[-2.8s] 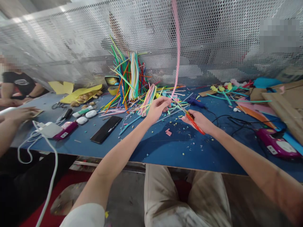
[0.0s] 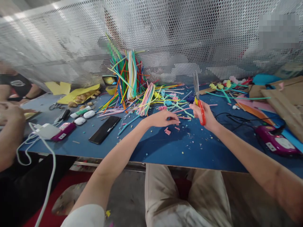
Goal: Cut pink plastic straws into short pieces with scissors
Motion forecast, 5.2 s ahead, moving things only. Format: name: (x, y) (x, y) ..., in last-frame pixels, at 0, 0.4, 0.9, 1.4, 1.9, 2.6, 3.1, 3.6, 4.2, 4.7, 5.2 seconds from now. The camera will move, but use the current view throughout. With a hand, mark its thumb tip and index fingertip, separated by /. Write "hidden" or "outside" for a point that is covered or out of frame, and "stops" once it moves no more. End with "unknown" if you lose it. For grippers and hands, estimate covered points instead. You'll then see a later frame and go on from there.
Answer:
red and yellow handled scissors: (199, 102) (199, 102) (199, 102) (197, 103) (200, 103) (202, 102) (203, 101) (202, 101) (190, 113) (188, 116) (187, 117)
long pink straw: (190, 108) (190, 108) (189, 109) (209, 62) (223, 79) (224, 80) (222, 82) (218, 80) (166, 44) (208, 76) (191, 87)
short pink straw piece: (177, 128) (178, 118) hidden hidden hidden hidden hidden hidden hidden hidden hidden
left hand: (178, 123)/(179, 124) (178, 118)/(178, 120) (176, 114)/(174, 113) (180, 107)/(179, 110) (185, 112)/(184, 116) (184, 113)/(186, 114) (185, 114)/(186, 117) (185, 113)/(186, 117) (168, 98)/(170, 100) (175, 107)/(176, 109) (174, 107)/(176, 109)
right hand: (190, 106)/(196, 109) (190, 106)/(196, 109) (190, 106)/(196, 109) (187, 109)/(193, 106) (187, 110)/(195, 107) (188, 109)/(195, 106) (188, 108)/(195, 106) (188, 108)/(195, 106) (183, 117)/(190, 115) (180, 122)/(186, 121) (184, 123)/(187, 122)

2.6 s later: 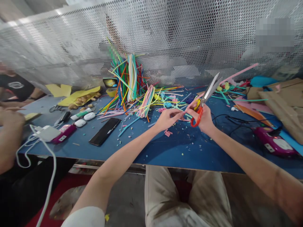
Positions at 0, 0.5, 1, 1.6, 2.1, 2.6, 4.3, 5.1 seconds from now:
red and yellow handled scissors: (201, 103) (202, 103) (201, 103) (190, 114) (188, 118) (186, 119) (200, 103) (202, 103)
long pink straw: (222, 83) (220, 84) (216, 83) (166, 49) (206, 79) (190, 89) (186, 118) (191, 99)
left hand: (184, 115)/(186, 116) (184, 115)/(186, 118) (185, 115)/(186, 118) (168, 100)/(170, 102) (175, 109)/(176, 110) (174, 109)/(176, 111) (173, 118)/(170, 117) (171, 109)/(170, 110)
right hand: (187, 110)/(194, 108) (188, 110)/(195, 108) (187, 109)/(195, 108) (183, 118)/(190, 117) (179, 124)/(186, 122) (184, 124)/(187, 124) (193, 107)/(199, 109) (193, 107)/(199, 110)

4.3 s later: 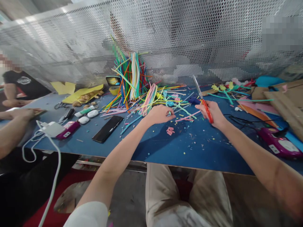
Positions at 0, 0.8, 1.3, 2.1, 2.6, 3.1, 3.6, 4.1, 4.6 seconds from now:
red and yellow handled scissors: (204, 102) (206, 102) (203, 105) (203, 105) (204, 104) (200, 106) (202, 104) (201, 104) (196, 106)
long pink straw: (188, 117) (194, 98) (206, 92) (213, 86) (212, 86) (204, 87) (207, 88) (206, 88) (178, 68)
left hand: (175, 117)/(173, 116) (173, 108)/(173, 109) (182, 114)/(181, 116) (173, 129)/(172, 129) (172, 122)/(176, 122) (179, 114)/(180, 115) (183, 117)/(184, 119) (183, 117)/(183, 120) (174, 102)/(175, 104)
right hand: (196, 106)/(202, 108) (196, 106)/(202, 109) (189, 110)/(198, 109) (190, 110)/(198, 109) (190, 111)/(198, 109) (188, 112)/(194, 112) stops

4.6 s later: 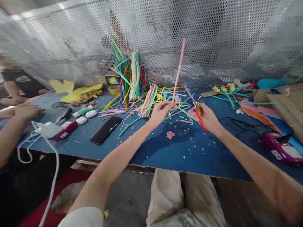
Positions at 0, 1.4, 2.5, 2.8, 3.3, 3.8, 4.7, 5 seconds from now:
red and yellow handled scissors: (197, 109) (192, 121) (202, 109) (204, 108) (205, 107) (204, 109) (202, 109) (194, 115)
long pink straw: (179, 69) (178, 105) (208, 86) (212, 88) (218, 89) (213, 89) (209, 89) (172, 68)
left hand: (174, 104)/(175, 106) (178, 113)/(181, 115) (186, 118)/(188, 121) (185, 117)/(188, 121) (187, 119)/(188, 121) (186, 118)/(189, 116) (182, 112)/(183, 115) (170, 100)/(173, 102)
right hand: (190, 114)/(194, 113) (184, 125)/(194, 124) (190, 114)/(197, 113) (190, 112)/(198, 112) (191, 112)/(199, 113) (190, 113)/(198, 113) (190, 113)/(197, 113) (186, 119)/(193, 117)

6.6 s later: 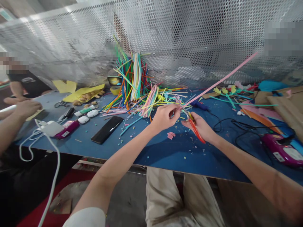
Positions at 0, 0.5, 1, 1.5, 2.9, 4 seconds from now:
red and yellow handled scissors: (192, 121) (192, 122) (191, 120) (190, 120) (221, 112) (225, 113)
long pink straw: (219, 82) (211, 84) (203, 90) (188, 102) (186, 105) (214, 98)
left hand: (180, 111)/(181, 110) (182, 110)/(182, 113) (180, 110)/(181, 114) (180, 107)/(182, 110) (170, 110)/(169, 111) (185, 118)/(184, 119)
right hand: (182, 124)/(189, 122) (182, 125)/(189, 122) (183, 127)/(189, 124) (183, 124)/(190, 124) (218, 112)/(229, 111) (189, 116)/(186, 118)

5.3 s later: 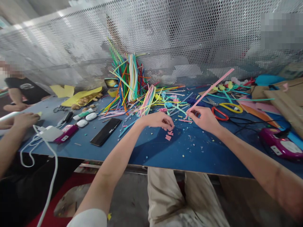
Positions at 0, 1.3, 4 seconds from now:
long pink straw: (210, 90) (207, 94) (187, 86)
left hand: (171, 129)/(173, 128) (184, 121)/(184, 121) (176, 111)/(176, 112)

